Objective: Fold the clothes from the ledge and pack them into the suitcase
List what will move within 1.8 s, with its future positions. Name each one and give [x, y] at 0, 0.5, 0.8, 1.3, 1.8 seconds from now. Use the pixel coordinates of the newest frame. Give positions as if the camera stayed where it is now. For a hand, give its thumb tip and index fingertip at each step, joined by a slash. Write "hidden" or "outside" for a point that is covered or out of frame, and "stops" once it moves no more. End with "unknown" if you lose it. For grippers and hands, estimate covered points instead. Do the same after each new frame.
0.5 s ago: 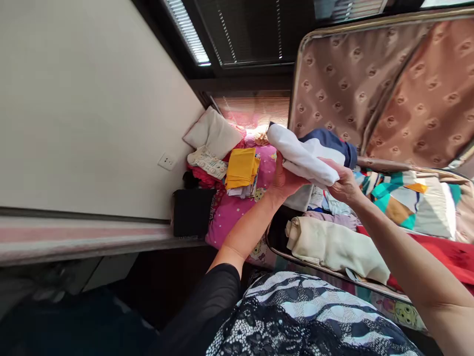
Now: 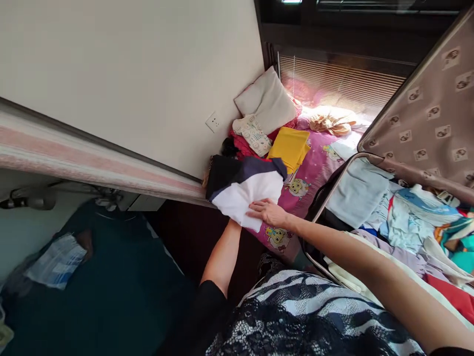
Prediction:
white and navy garment: [248, 190] [256, 207] stops
cream folded garment: [363, 265] [363, 265] [367, 271] [353, 265] [370, 274]
red folded garment: [452, 295] [452, 295] [452, 295] [452, 295] outside
left hand: [263, 202]/[265, 201] [234, 203]/[237, 198] [346, 246]/[350, 235] [367, 273]/[379, 261] [412, 297]/[405, 286]
right hand: [259, 218]/[248, 216] [297, 236]/[285, 224] [387, 278]/[386, 256] [396, 295]/[394, 266] outside

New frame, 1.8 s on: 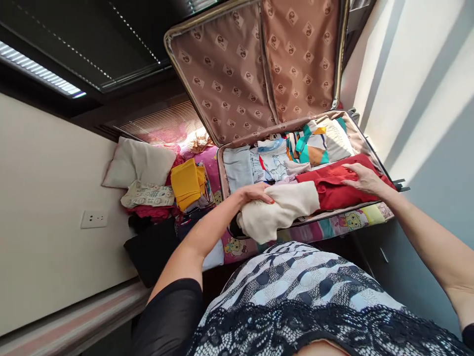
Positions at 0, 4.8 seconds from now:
cream folded garment: [280, 208] [179, 187]
red folded garment: [342, 184] [198, 171]
left hand: [274, 204]/[277, 200] [293, 201]/[285, 185]
right hand: [341, 177]/[343, 167] [348, 194]/[346, 187]

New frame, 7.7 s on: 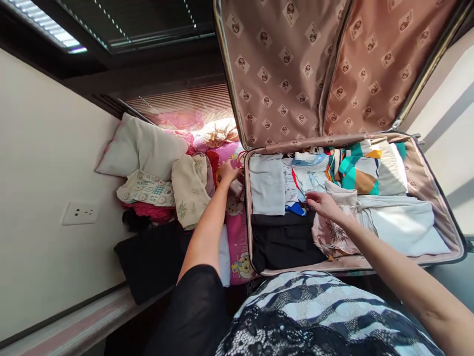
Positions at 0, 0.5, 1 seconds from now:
pale pink patterned garment: [337, 227] [338, 223] [330, 212]
left hand: [238, 170]/[235, 162] [326, 235]/[321, 218] [335, 239]/[329, 222]
right hand: [309, 201]/[305, 199] [339, 205]/[342, 183] [340, 232]/[341, 218]

